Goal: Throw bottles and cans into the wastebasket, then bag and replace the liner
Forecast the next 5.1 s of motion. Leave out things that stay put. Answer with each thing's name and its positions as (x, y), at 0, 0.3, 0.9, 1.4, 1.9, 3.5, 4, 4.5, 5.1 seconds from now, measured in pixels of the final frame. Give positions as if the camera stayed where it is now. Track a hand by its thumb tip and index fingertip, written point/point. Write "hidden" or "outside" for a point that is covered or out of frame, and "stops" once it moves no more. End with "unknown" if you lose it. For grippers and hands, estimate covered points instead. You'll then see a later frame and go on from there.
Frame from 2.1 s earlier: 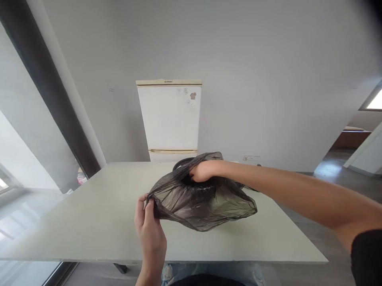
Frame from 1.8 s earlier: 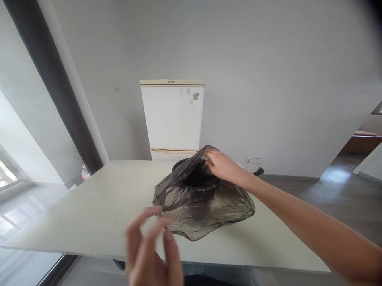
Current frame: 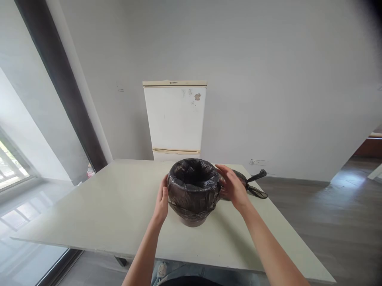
thin black bin liner: (193, 189) (194, 189) (193, 189) (191, 185) (184, 173) stops
small round wastebasket: (193, 195) (193, 195) (194, 193) (192, 188) (184, 178) stops
black plastic trash bag with handles: (240, 183) (240, 183) (240, 183) (240, 183) (240, 183) (225, 184) (248, 193) (234, 251) (228, 237)
left hand: (141, 186)/(144, 176) (145, 188)/(151, 185) (145, 191)/(150, 187) (157, 210)/(155, 189) (153, 199)/(150, 183) (140, 214)/(144, 208) (142, 212)/(146, 209) (192, 240)/(203, 223) (190, 211)/(198, 207)
right hand: (204, 173)/(195, 167) (189, 176)/(181, 177) (201, 188)/(195, 186) (177, 216)/(178, 192) (168, 202)/(172, 184) (218, 178)/(220, 180) (235, 181)/(233, 178) unknown

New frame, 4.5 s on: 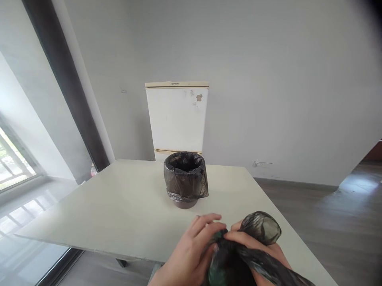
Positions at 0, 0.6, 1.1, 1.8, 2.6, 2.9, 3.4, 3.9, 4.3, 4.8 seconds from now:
black plastic trash bag with handles: (234, 262) (227, 245) (229, 244) (234, 215) (234, 217) (228, 209) (238, 225) (240, 229) (231, 226) (233, 216)
left hand: (191, 246)/(203, 228) (190, 215)/(199, 211) (190, 208)/(200, 209) (189, 212)/(186, 194) (181, 218)/(180, 218) (163, 213)/(163, 211) (183, 237)/(195, 229) (179, 234)/(180, 226) (179, 232)/(182, 219) (158, 233)/(160, 223)

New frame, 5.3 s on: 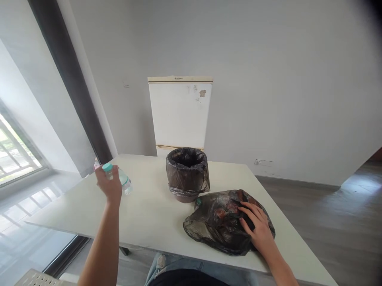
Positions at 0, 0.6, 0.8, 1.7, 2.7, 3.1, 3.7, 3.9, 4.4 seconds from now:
black plastic trash bag with handles: (228, 222) (228, 222) (228, 222) (227, 224) (243, 228) (230, 218) (229, 213) (230, 210) (229, 221)
clear plastic bottle with teal cap: (120, 178) (127, 171) (125, 173) stops
orange soda can: hidden hidden hidden hidden hidden hidden hidden (236, 234) (152, 190)
left hand: (93, 167)/(85, 166) (112, 178)/(100, 176) (111, 178)/(98, 178) (92, 193)/(92, 190) (175, 218)/(182, 219) (208, 250)/(217, 234) unknown
right hand: (219, 219)/(216, 211) (218, 219)/(216, 211) (218, 219)/(216, 210) (231, 218)/(226, 214) (280, 250)/(261, 250) (246, 252)/(242, 256) (241, 244)/(236, 247) (239, 242)/(229, 238) (230, 239)/(221, 238)

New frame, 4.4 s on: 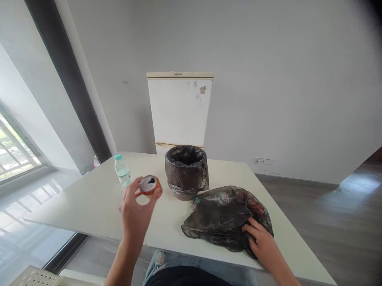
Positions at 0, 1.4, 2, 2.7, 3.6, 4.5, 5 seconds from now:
black plastic trash bag with handles: (227, 218) (227, 218) (232, 217) (236, 219) (235, 219) (236, 220) (229, 222)
orange soda can: (150, 188) (140, 180) stops
clear plastic bottle with teal cap: hidden hidden hidden hidden hidden (215, 203) (118, 186)
left hand: (132, 191)/(120, 179) (146, 201)/(149, 199) (218, 253)/(231, 241) (194, 229)/(192, 211) (187, 213)/(185, 205) (182, 210)/(178, 199) (87, 176)/(78, 169)
right hand: (229, 237)/(220, 236) (231, 240)/(222, 239) (227, 233)/(213, 204) (222, 234)/(205, 207) (216, 232)/(208, 224) (213, 223)/(208, 215) (212, 224)/(208, 218)

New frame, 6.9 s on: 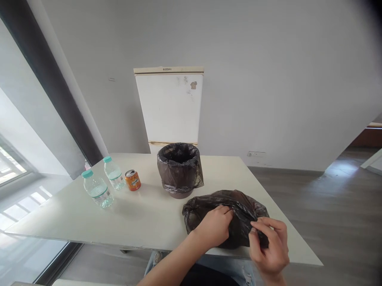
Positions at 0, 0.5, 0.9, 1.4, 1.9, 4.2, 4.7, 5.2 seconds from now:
black plastic trash bag with handles: (230, 214) (228, 216) (227, 217) (230, 215) (219, 216) (205, 243) (207, 247) (196, 244)
orange soda can: hidden hidden hidden (209, 212) (145, 195) (120, 196) stops
right hand: (231, 230)/(229, 225) (230, 230)/(225, 228) (226, 222)/(219, 220) (221, 218)/(214, 216) (219, 219)/(214, 218) unknown

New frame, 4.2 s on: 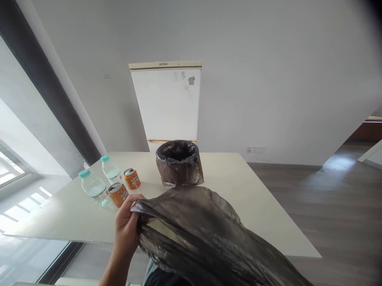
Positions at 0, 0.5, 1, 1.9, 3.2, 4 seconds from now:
black plastic trash bag with handles: (206, 238) (207, 242) (196, 240) (216, 228) (215, 220) (211, 215)
left hand: (118, 204)/(119, 203) (135, 206)/(137, 206) (128, 203)/(127, 204) (136, 203)/(134, 194) (197, 258)/(201, 226) (204, 246)/(197, 206)

